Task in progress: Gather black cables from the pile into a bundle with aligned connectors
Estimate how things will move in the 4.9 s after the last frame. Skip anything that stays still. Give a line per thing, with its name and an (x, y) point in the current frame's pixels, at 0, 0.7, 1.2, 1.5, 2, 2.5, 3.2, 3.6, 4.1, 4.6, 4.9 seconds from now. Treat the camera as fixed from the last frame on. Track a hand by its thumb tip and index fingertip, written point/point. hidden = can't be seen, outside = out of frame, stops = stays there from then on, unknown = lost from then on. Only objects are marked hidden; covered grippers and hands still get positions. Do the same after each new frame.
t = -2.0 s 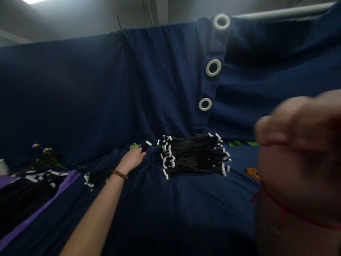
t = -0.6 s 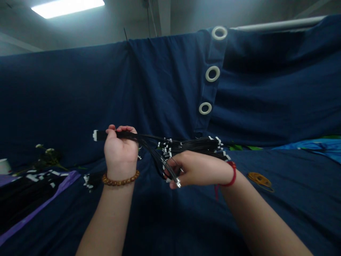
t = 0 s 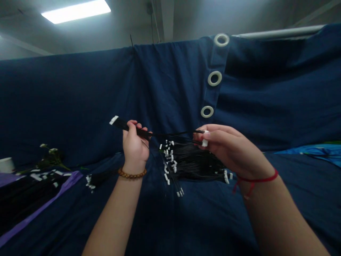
black multi-wire cable with white connectors: (151, 136) (186, 144) (180, 146) (183, 137) (174, 145) (185, 141) (194, 153) (176, 152) (171, 158) (175, 160) (176, 162)
left hand: (131, 121)/(135, 123) (165, 138)/(162, 133) (186, 149)/(185, 152) (179, 142)/(178, 146) (160, 129)/(164, 128) (183, 159)/(190, 162) (181, 139)/(183, 130) (177, 136)/(178, 135) (168, 128)/(169, 129) (174, 132)/(174, 134) (179, 136)/(179, 136)
right hand: (201, 137)/(198, 140) (204, 122)/(201, 135) (208, 118)/(209, 136) (242, 103)/(242, 125) (178, 165)/(178, 173) (194, 133)/(189, 132) (195, 126)/(194, 128) (195, 131)/(189, 126) (183, 148)/(177, 129) (180, 145)/(180, 147) (175, 152)/(179, 153)

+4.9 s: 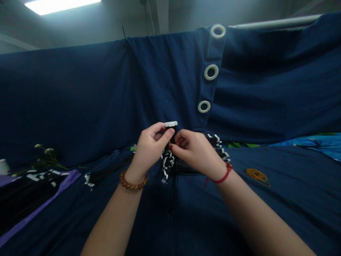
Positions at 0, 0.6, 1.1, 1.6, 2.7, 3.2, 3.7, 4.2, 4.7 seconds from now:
black multi-wire cable with white connectors: (173, 156) (174, 156) (176, 152) (173, 148) (166, 146) (170, 145) (154, 129) (147, 118) (182, 158)
left hand: (175, 131)/(175, 131) (174, 137)/(176, 131) (176, 142)/(176, 130) (171, 138)/(174, 132) (165, 124)/(166, 125) (154, 124)/(160, 125) unknown
right hand: (171, 147)/(176, 148) (177, 140)/(178, 145) (179, 138)/(178, 141) (176, 138)/(175, 142) (169, 151)/(171, 126) (180, 177)/(171, 141) (191, 163)/(189, 164) (207, 128)/(205, 115) (185, 133)/(183, 129)

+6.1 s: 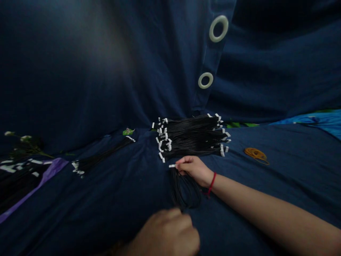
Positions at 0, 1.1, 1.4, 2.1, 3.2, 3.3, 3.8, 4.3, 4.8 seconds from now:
black multi-wire cable with white connectors: (182, 188) (180, 192) (178, 191) (183, 212) (180, 195) (181, 195) (178, 199) (176, 201) (179, 201)
left hand: outside (178, 155)/(178, 160) (166, 159)/(168, 161) (179, 190)/(196, 178) (153, 160)/(154, 157) (162, 164)/(165, 164) (172, 171)/(173, 172) (174, 174)/(173, 174) (176, 176)/(172, 175)
right hand: (175, 162)/(172, 162) (173, 167)/(172, 172) (174, 167)/(174, 172) unknown

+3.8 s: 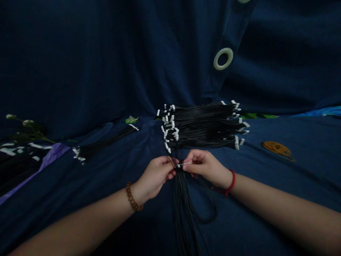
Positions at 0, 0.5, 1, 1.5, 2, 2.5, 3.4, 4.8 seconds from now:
black multi-wire cable with white connectors: (185, 193) (184, 195) (188, 196) (189, 201) (185, 195) (186, 195) (187, 195) (182, 197)
left hand: (180, 163)/(180, 163) (181, 166)/(181, 165) (184, 169)/(180, 167) (186, 164)/(185, 176) (175, 152)/(178, 161) (184, 169)/(179, 186) (180, 159)/(182, 163) (180, 176)/(179, 171)
right hand: (181, 167)/(186, 166) (180, 163)/(182, 170) (180, 166)/(186, 179) (174, 173)/(185, 188) (175, 168)/(178, 181) (178, 167)/(177, 174) (179, 166)/(178, 172) (180, 178)/(183, 175)

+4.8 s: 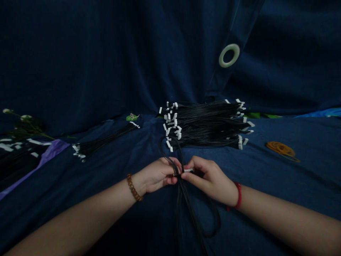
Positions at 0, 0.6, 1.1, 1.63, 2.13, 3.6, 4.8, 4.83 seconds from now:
black multi-wire cable with white connectors: (185, 196) (187, 192) (186, 193) (189, 191) (190, 194) (200, 198) (193, 200) (192, 201)
left hand: (183, 175)/(182, 170) (181, 167)/(184, 163) (185, 168)/(182, 164) (185, 163)/(185, 162) (185, 147)/(187, 144) outside (185, 180)/(184, 174) (185, 180)/(184, 174)
right hand: (183, 177)/(186, 175) (184, 168)/(190, 165) (183, 167)/(185, 166) (184, 165)/(188, 171) unknown

